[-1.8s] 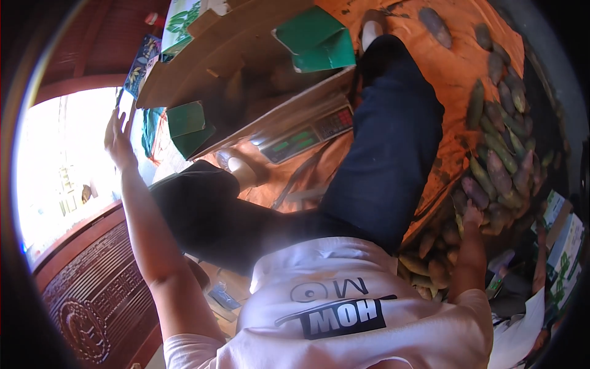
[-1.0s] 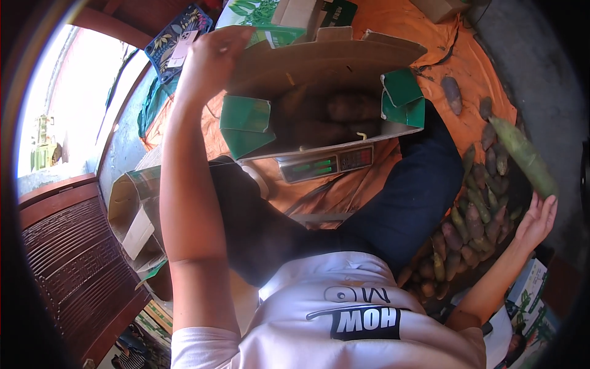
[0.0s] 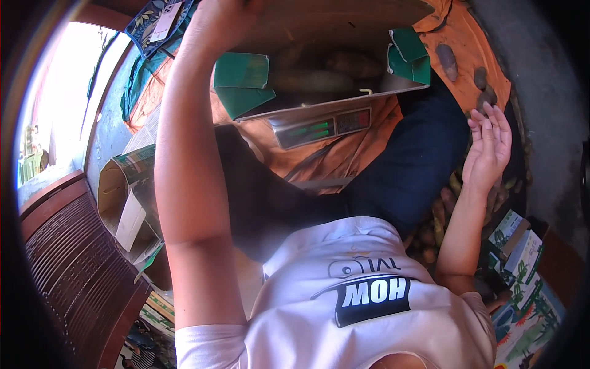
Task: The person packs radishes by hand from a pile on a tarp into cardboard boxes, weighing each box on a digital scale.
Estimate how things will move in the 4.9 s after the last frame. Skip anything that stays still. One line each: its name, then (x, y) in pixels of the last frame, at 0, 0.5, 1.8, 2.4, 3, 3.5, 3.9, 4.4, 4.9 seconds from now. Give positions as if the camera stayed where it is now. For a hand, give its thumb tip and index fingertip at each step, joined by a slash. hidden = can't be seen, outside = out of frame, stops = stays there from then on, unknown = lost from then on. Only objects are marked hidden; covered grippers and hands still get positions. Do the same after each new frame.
cardboard box with green flaps: (318, 63) (323, 56) (323, 56) (323, 56) (304, 52) (312, 50) (253, 54) (148, 176) (165, 210)
left hand: outside outside outside (212, 14)/(206, 1) (236, 39)/(234, 38) (249, 37)/(243, 42) (194, 69)/(194, 71) (143, 194)/(140, 191) (177, 232)/(174, 230)
right hand: (488, 120)/(493, 104) (496, 126)/(499, 113) (475, 96)/(474, 80) (444, 87)/(439, 74) (401, 100)/(393, 89) (400, 89)/(401, 87) (361, 47)/(354, 51) (214, 100)/(219, 101) (215, 152)/(221, 151)

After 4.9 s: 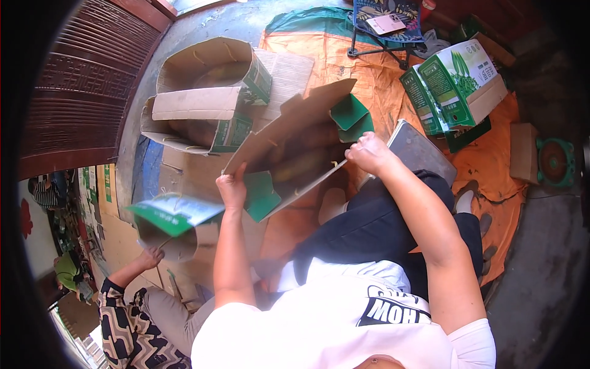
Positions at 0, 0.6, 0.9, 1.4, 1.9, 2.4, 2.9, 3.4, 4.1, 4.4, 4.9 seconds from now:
cardboard box with green flaps: (300, 152) (229, 189) (207, 213) (315, 291) (315, 291) hidden hidden hidden hidden hidden hidden
printed cardboard box with yellow rope handles: (454, 85) (454, 85) (454, 85) (454, 85) (454, 85) (459, 81) (470, 94) (458, 157) (443, 182) (447, 182) (451, 187)
left hand: (243, 165)/(242, 160) (164, 184)/(163, 180) (147, 184)/(146, 175) (141, 162)/(141, 156) outside (501, 81)/(500, 66) (498, 72)/(498, 61) (490, 89)/(493, 80) (434, 137)/(437, 132) (441, 131)/(442, 128) (456, 117)/(466, 105)
right hand: (357, 155)/(358, 158) (276, 221)/(280, 221) (254, 223)/(253, 218) (449, 209)/(456, 200) (495, 162)/(498, 153) (482, 110)/(478, 113) (490, 125)/(491, 119) (478, 217)/(478, 210) (472, 234)/(469, 229) (470, 234)/(471, 227) (481, 278)/(481, 276)

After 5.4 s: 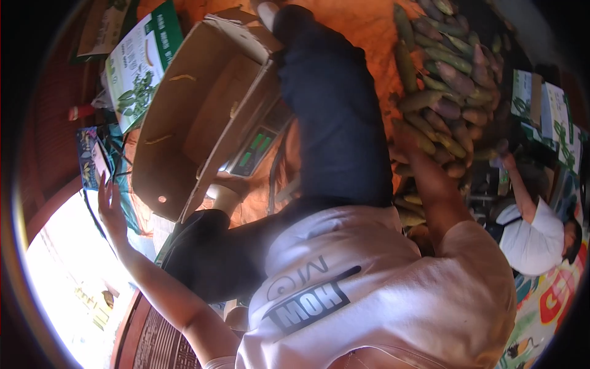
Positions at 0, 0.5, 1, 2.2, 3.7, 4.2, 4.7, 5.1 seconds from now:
thick brownish radish: hidden hidden hidden hidden hidden hidden (452, 28) (154, 100)
left hand: (114, 185)/(106, 172) (123, 179)/(115, 167) (123, 156)/(113, 139) (137, 179)/(135, 163) (123, 162)/(116, 143) (125, 164)/(118, 148) (126, 167)/(112, 153) (132, 169)/(126, 162)
right hand: (389, 141)/(394, 125) (397, 148)/(398, 135) (404, 116)/(420, 113) (201, 163)/(191, 162) (414, 132)/(407, 111) (419, 117)/(418, 101) (448, 34)/(483, 13) (165, 134)/(93, 108)

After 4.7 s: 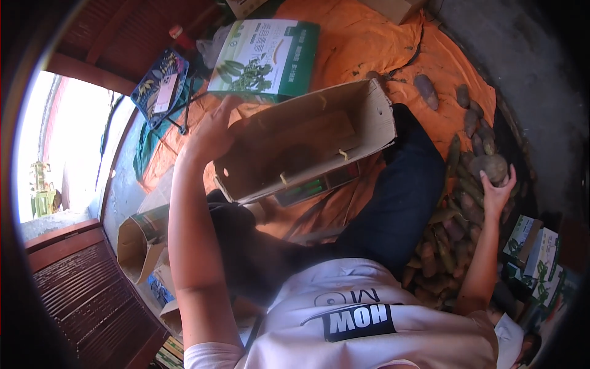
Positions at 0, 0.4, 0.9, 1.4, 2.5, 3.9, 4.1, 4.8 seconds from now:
printed cardboard box with yellow rope handles: (304, 140) (306, 144) (323, 144) (320, 138) (306, 143) (306, 143) (306, 143) (313, 145)
thick brownish radish: (489, 168) (366, 112) (323, 149) (324, 152) (332, 143) stops
short purplish radish: hidden hidden hidden hidden hidden (448, 232) (485, 175) (281, 145)
left hand: (244, 120)/(239, 98) (251, 126)/(247, 116) (247, 138)/(244, 134) (247, 129)/(245, 135) (244, 125)/(247, 108) (239, 107)/(245, 89) (241, 112)/(246, 94) (236, 138)/(245, 125)
right hand: (486, 172)/(511, 163) (368, 138)/(353, 75) (329, 148)/(309, 142) (326, 141)/(310, 134) (450, 181)/(451, 178) (445, 232)/(458, 225) (484, 182)/(500, 173) (278, 155)/(260, 144)

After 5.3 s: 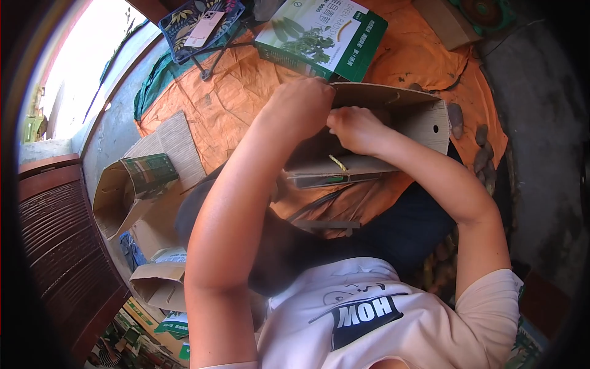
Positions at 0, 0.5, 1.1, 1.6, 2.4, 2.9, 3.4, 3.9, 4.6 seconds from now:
tapered green radish: hidden hidden hidden hidden hidden (518, 167) (368, 125) (369, 115) (369, 115)
left hand: (314, 103)/(330, 89) (337, 98)/(348, 85) (334, 78)/(349, 72) (342, 62)/(351, 58) (355, 54)/(369, 47) (346, 87)/(353, 69) (337, 100)/(340, 86) (334, 99)/(339, 84) (317, 69)/(332, 58)
right hand: (337, 127)/(327, 121) (501, 179)/(503, 172) (395, 242)/(394, 239) (410, 236)/(412, 232) (418, 242)/(431, 240) (521, 179)/(531, 163) (381, 131)/(371, 113) (491, 141)/(492, 133) (431, 241)/(431, 238)

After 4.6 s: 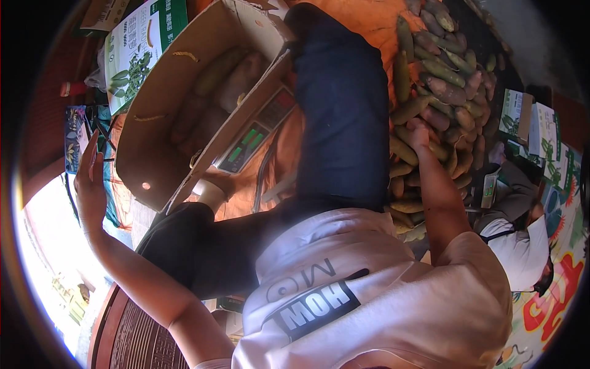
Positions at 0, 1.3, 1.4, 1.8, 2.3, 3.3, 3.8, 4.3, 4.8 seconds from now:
plump green radish: hidden (436, 85) (446, 64) outside (183, 149) (201, 141) stops
left hand: (96, 156)/(96, 134) (73, 146)/(69, 124) (68, 150)/(65, 129) (60, 168)/(61, 140) (59, 207)/(54, 186) (97, 148)/(94, 125) (121, 141)/(117, 122) (101, 156)/(99, 137) (92, 147)/(91, 129)
right hand: (407, 121)/(406, 118) (427, 88)/(441, 77) (451, 61)/(465, 49) unknown

